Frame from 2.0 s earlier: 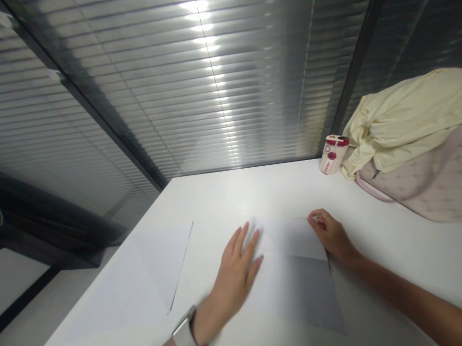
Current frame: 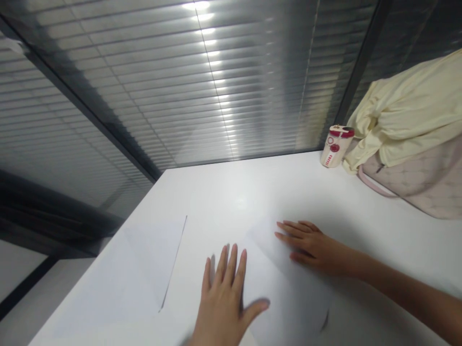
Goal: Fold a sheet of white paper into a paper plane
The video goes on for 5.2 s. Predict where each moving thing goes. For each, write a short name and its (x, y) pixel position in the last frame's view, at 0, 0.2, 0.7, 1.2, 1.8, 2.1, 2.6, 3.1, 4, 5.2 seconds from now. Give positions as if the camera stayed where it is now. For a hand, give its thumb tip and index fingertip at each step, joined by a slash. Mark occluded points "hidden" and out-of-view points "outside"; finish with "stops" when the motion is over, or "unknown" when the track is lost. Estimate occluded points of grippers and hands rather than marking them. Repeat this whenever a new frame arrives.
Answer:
white creased paper sheet: (280, 277) (278, 275) (281, 275) (277, 246) (286, 268) (282, 269) (290, 272) (294, 267) (293, 266) (289, 261)
left hand: (262, 299)/(248, 253) (253, 285)/(250, 249) (253, 299)/(249, 254) (232, 271)/(243, 257) (255, 324)/(278, 286) (261, 329)/(279, 285) (268, 323)/(280, 285) (281, 316)/(290, 275) (278, 311)/(285, 272) (254, 242)/(245, 255)
right hand: (292, 256)/(276, 237) (303, 277)/(286, 236) (309, 275)/(290, 239) (319, 244)/(311, 243) (301, 256)/(290, 246) (275, 254)/(279, 243) (284, 249)/(278, 248) (285, 245)/(277, 242) (299, 239)/(294, 244) (272, 242)/(267, 241)

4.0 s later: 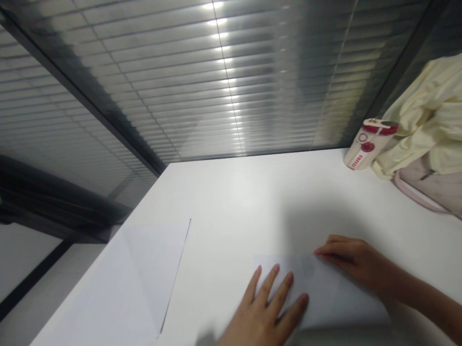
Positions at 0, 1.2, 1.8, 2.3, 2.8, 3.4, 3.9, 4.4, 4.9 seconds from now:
white creased paper sheet: (316, 290) (316, 290) (316, 287) (316, 287) (315, 287) (301, 275) (298, 274) (300, 276) (299, 271)
left hand: outside/(308, 299) (272, 264)/(260, 278) (271, 263)/(260, 272) (270, 262)/(262, 271) (270, 263)/(260, 271) (258, 251)/(250, 262) (256, 249)/(243, 262) (257, 250)/(247, 260) (254, 250)/(252, 256)
right hand: (323, 258)/(315, 261) (290, 259)/(284, 257) (290, 254)/(284, 257) (290, 257)/(282, 259) (289, 254)/(282, 259) (301, 249)/(292, 244) (325, 246)/(317, 244) (338, 250)/(324, 247) (328, 247)/(319, 251)

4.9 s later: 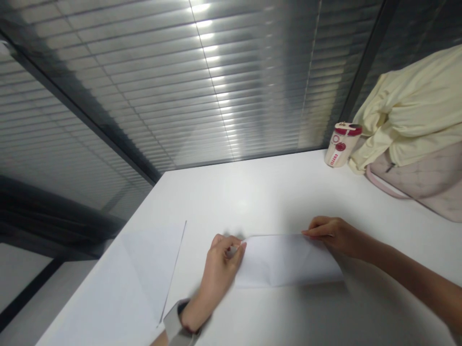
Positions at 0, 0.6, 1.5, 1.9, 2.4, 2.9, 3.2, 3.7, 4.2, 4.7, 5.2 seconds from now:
left hand: (244, 244)/(243, 250) (241, 245)/(254, 230) (268, 272)/(288, 253) (276, 272)/(292, 254) (277, 276)/(290, 254) (280, 282)/(290, 255) (281, 285)/(289, 255) (290, 291)/(287, 253) (292, 294)/(287, 252) (290, 291)/(287, 251) (291, 291)/(290, 255)
right hand: (308, 236)/(303, 242) (314, 237)/(302, 243) (312, 236)/(300, 241) (310, 239)/(295, 247) (287, 269)/(287, 247) (291, 288)/(287, 249) (292, 297)/(287, 249) (292, 295)/(288, 249) (302, 298)/(295, 251) (330, 287)/(329, 254) (295, 272)/(277, 246)

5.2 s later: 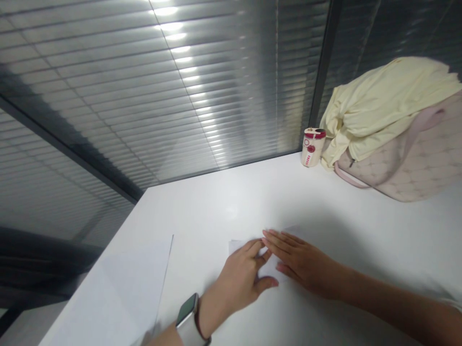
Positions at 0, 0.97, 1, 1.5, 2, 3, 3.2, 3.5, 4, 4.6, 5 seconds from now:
white creased paper sheet: (274, 261) (266, 264) (265, 264) (274, 262) (279, 264) (273, 269) (271, 272) (260, 261) (267, 261) stops
left hand: (280, 288)/(278, 254) (254, 299)/(259, 246) (252, 299)/(256, 247) (273, 323)/(273, 267) (271, 311)/(280, 274) (235, 256)/(238, 263) (234, 259)/(239, 264) (219, 251)/(221, 255) (224, 247)/(222, 258) (254, 272)/(274, 252) (268, 283)/(274, 251)
right hand: (283, 268)/(264, 246) (282, 270)/(264, 245) (282, 270)/(264, 245) (282, 271)/(265, 247) (283, 257)/(274, 237) (237, 251)/(235, 254) (234, 255)/(230, 256) (256, 241)/(247, 240) (287, 228)/(284, 230) (287, 231)/(282, 238) (290, 299)/(268, 286)

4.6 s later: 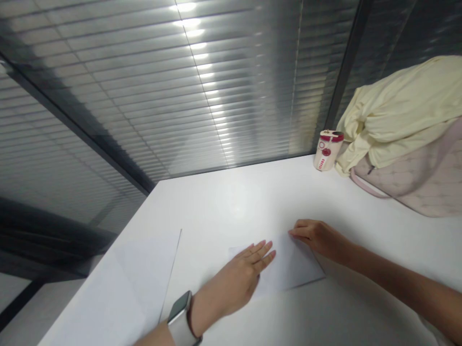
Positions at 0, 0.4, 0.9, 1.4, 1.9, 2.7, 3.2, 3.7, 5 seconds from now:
left hand: (259, 273)/(282, 255) (273, 286)/(281, 254) (274, 292)/(281, 255) (274, 292)/(281, 254) (275, 292)/(280, 251) (272, 337)/(264, 294) (236, 304)/(229, 268) (249, 280)/(232, 242) (254, 278)/(264, 256)
right hand: (296, 234)/(290, 241) (297, 305)/(274, 289) (296, 301)/(276, 291) (323, 299)/(298, 286) (312, 306)/(289, 278) (300, 307)/(277, 279) (301, 254)/(295, 223) (301, 241)/(297, 234) (302, 242)/(292, 229)

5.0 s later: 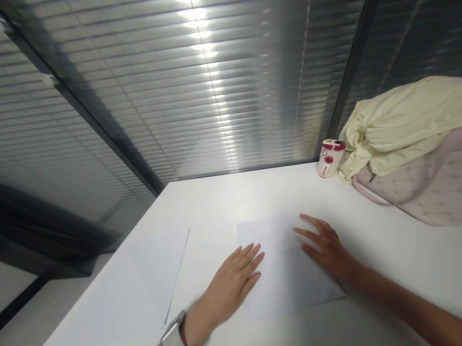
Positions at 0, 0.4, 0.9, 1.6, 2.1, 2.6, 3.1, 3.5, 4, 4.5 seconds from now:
white creased paper sheet: (283, 262) (284, 263) (286, 262) (284, 264) (283, 265) (283, 263) (287, 261) (291, 271) (289, 271) (292, 251)
left hand: (258, 275)/(269, 255) (247, 287)/(258, 261) (240, 274)/(245, 246) (257, 283)/(256, 248) (254, 282)/(255, 247) (256, 281)/(256, 250) (269, 275)/(269, 250) (272, 259)/(274, 257) (262, 234)/(254, 249) (251, 255)/(258, 226)
right hand: (305, 244)/(295, 231) (316, 271)/(301, 233) (318, 251)/(305, 227) (303, 262)/(286, 231) (311, 261)/(293, 235) (311, 261)/(296, 240) (315, 254)/(301, 243) (296, 259)/(287, 249) (295, 232)/(301, 240) (299, 216)/(300, 224)

